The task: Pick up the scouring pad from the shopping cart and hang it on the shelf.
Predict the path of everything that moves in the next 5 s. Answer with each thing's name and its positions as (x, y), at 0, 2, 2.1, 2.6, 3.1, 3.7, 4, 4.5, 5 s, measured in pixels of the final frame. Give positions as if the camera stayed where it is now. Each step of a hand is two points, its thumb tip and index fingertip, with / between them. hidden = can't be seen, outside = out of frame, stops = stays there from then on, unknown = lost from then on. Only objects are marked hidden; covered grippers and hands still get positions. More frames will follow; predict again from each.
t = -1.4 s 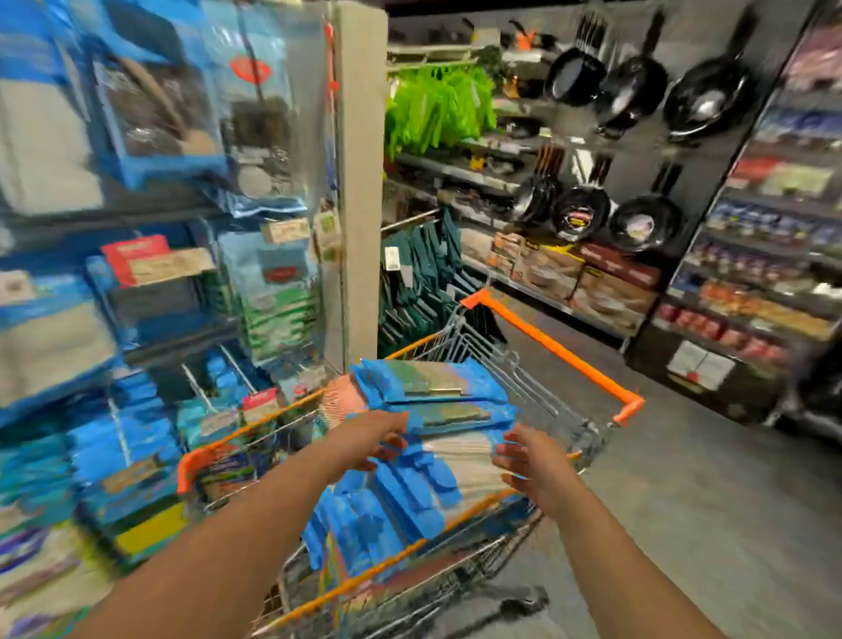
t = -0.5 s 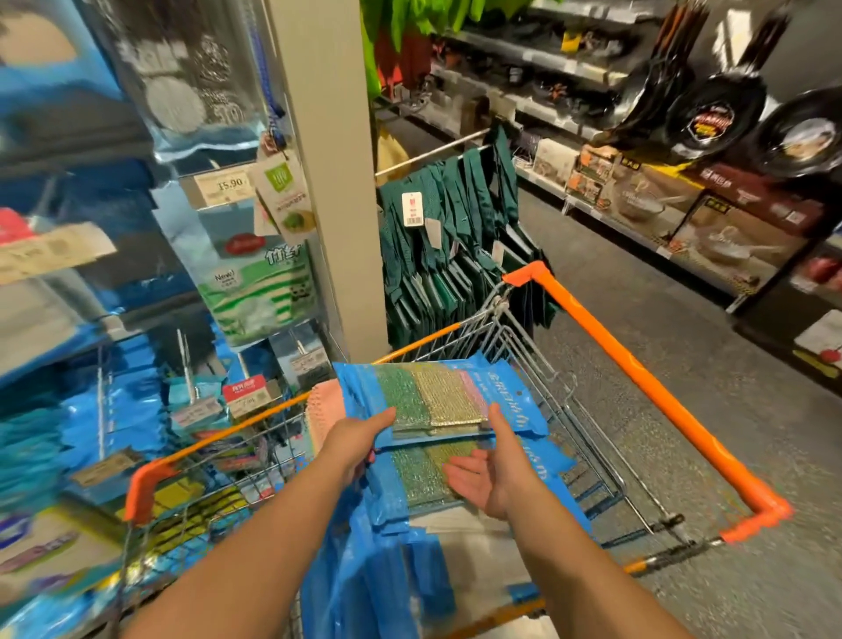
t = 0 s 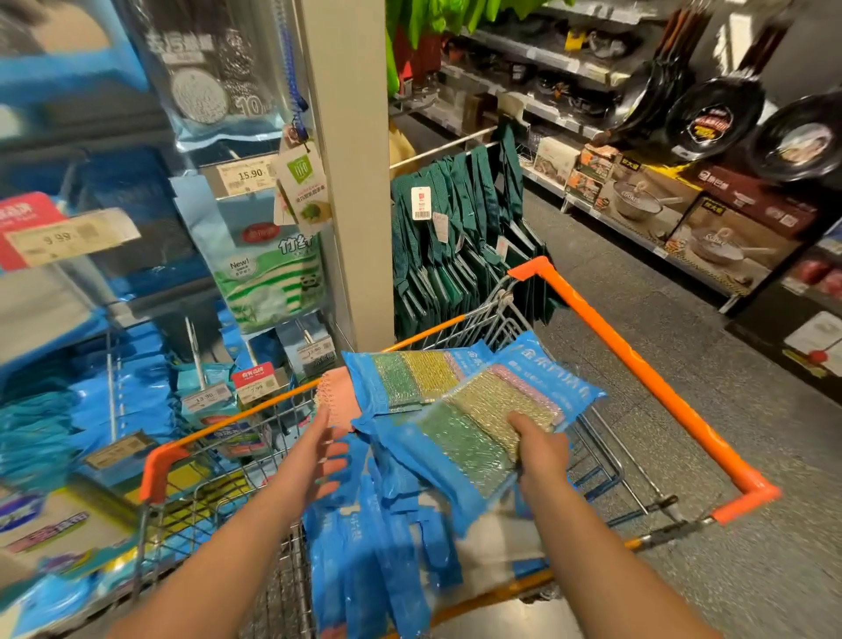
blue pack of glittery scouring pads: (487, 422) outside outside outside outside outside outside outside outside
left hand: (329, 406)/(352, 439) outside outside unknown
right hand: (505, 409)/(531, 432) outside outside outside outside outside outside outside outside

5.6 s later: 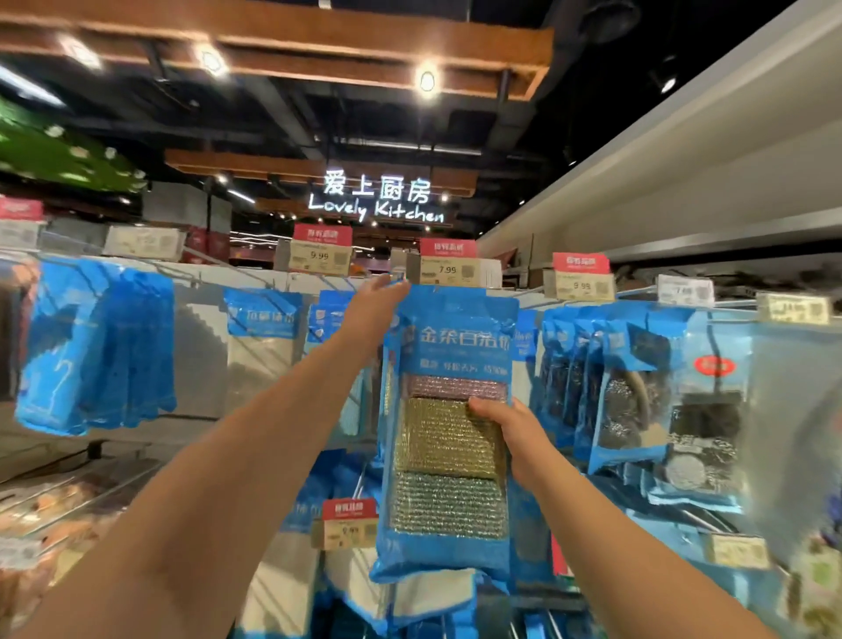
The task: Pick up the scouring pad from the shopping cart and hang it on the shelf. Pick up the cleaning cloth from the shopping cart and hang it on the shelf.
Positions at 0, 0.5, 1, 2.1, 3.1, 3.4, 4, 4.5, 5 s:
blue pack of glittery scouring pads: (447, 435) (438, 409) (435, 400) (483, 458) stops
red-topped 7.99 price tag holder: (450, 265) (462, 258) (461, 259) (537, 260) stops
left hand: (407, 280)/(397, 280) (425, 248)/(412, 238) (426, 252)/(401, 231) (665, 608)/(661, 593) outside outside outside outside outside
right hand: (466, 403)/(470, 393) (454, 376)/(455, 376) (452, 364)/(448, 369) (699, 638)/outside outside outside outside outside outside

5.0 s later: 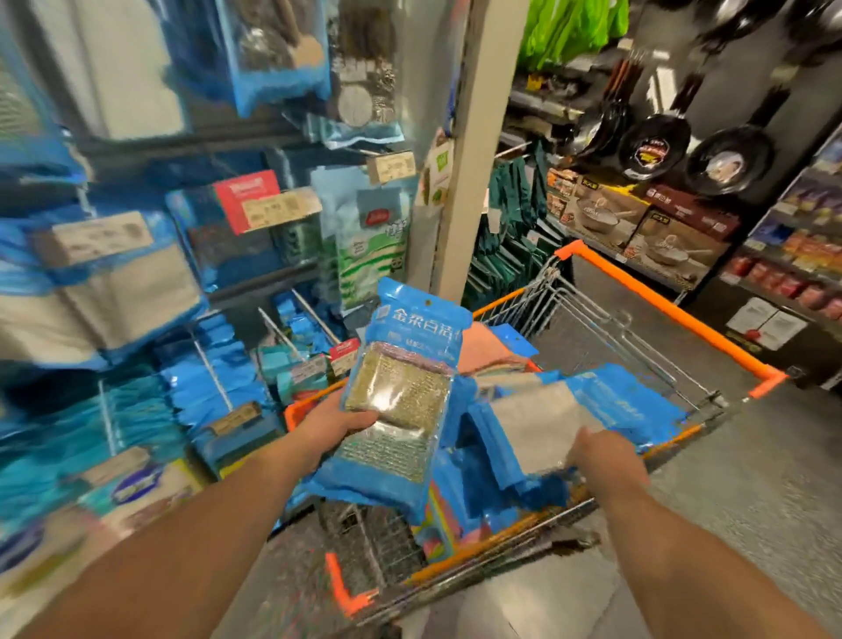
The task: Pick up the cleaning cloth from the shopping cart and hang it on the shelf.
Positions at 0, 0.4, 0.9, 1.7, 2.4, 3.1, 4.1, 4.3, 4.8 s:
blue pack of glittery scouring pads: (395, 402) (449, 400) (174, 462) hidden outside outside outside (25, 515) (96, 440)
blue pack of white cleaning cloth: (559, 422) (544, 411) (366, 405) outside (23, 179) (241, 129) (187, 430) (192, 403) (211, 394)
left hand: (379, 415)/(376, 394) (424, 414)/(419, 397) (183, 486)/(180, 449) unknown
right hand: (576, 446)/(579, 448) (564, 398)/(561, 413) (369, 386)/(357, 362) outside (31, 55)/(73, 70) (274, 48)/(265, 58) (199, 371)/(195, 376) (195, 354)/(192, 359) (180, 294)/(181, 293)

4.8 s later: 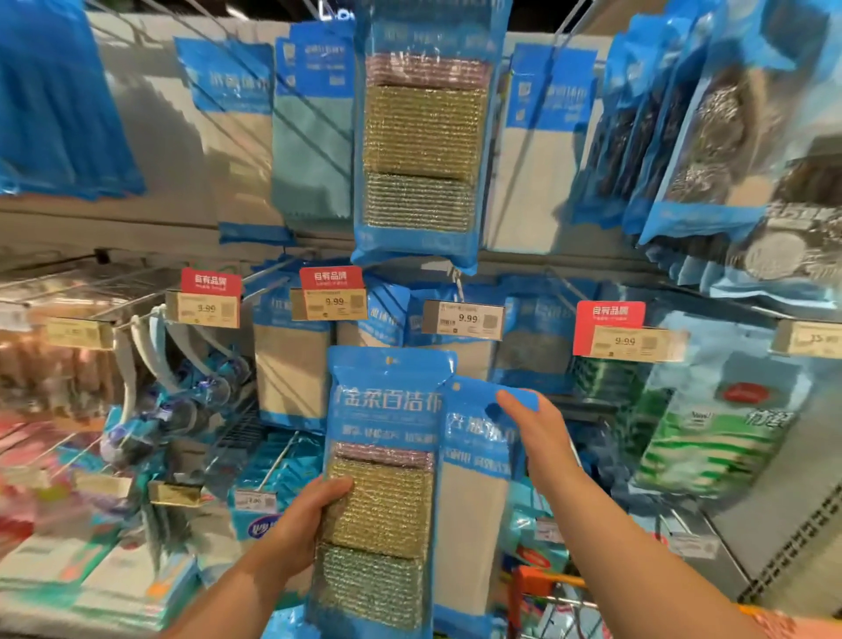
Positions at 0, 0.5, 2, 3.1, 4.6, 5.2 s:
blue pack of glittery scouring pads: (379, 501) (386, 485) (358, 376) (364, 399) (476, 166) (430, 78)
blue pack of white cleaning cloth: (471, 507) (471, 485) (461, 382) (454, 392) stops
white 9.99 price tag holder: (463, 320) (463, 320) (470, 284) (465, 286) hidden (464, 316)
left hand: (363, 493)/(370, 492) (359, 474)/(379, 480) (326, 361)/(348, 357) (348, 390)/(360, 385) outside outside
right hand: (496, 391)/(495, 390) (466, 378)/(467, 382) (472, 315)/(476, 316) (488, 319)/(486, 322) (510, 43)/(517, 65) outside

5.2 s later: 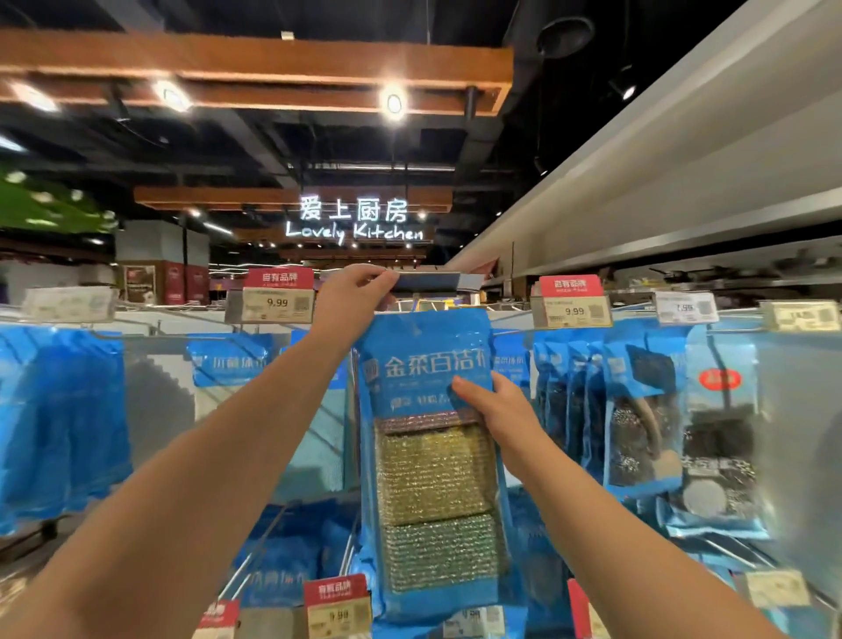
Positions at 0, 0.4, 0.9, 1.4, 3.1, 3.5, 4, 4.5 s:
blue pack of glittery scouring pads: (432, 468) (424, 454) (413, 442) stops
red-topped 7.99 price tag holder: (432, 281) (425, 287) (421, 301) hidden hidden hidden hidden hidden
left hand: (394, 271)/(401, 281) (398, 292)/(399, 282) (438, 427)/(430, 387) outside outside outside outside outside
right hand: (449, 373)/(456, 371) (438, 354)/(458, 356) (472, 430)/(483, 451) outside unknown

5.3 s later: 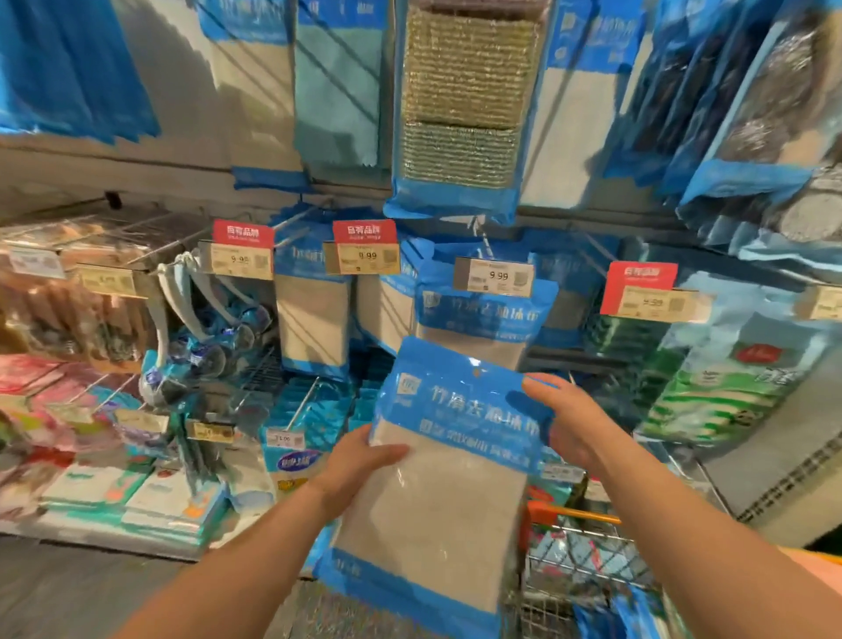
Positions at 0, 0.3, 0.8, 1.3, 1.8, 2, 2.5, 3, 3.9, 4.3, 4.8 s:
blue pack of white cleaning cloth: (441, 490) (448, 455) (482, 394) (495, 401) (504, 392) (509, 405) (556, 430) (534, 404) (496, 372) (497, 374) (503, 349)
blue pack of white cleaning cloth: hidden hidden (352, 409) (359, 387) (388, 362) (385, 364) (382, 350) (374, 351) (387, 367) (401, 372) (400, 380)
left hand: (412, 456)/(410, 440) (415, 435)/(404, 426) (338, 381)/(341, 383) (396, 288)/(415, 282) (440, 266)/(458, 237) (457, 276)/(477, 261) (446, 287)/(470, 256) (437, 290)/(468, 260) (432, 296)/(468, 285) (448, 316)/(469, 274) (422, 296)/(456, 278)
right hand: (509, 375)/(510, 383) (490, 358)/(498, 353) (520, 316)/(522, 313) (525, 301)/(529, 280) (535, 307)/(550, 301) (530, 313)/(538, 307) (598, 340)/(618, 348) (569, 325)/(594, 330) (521, 296)/(535, 303) (513, 281)/(521, 283) (526, 324)/(537, 312)

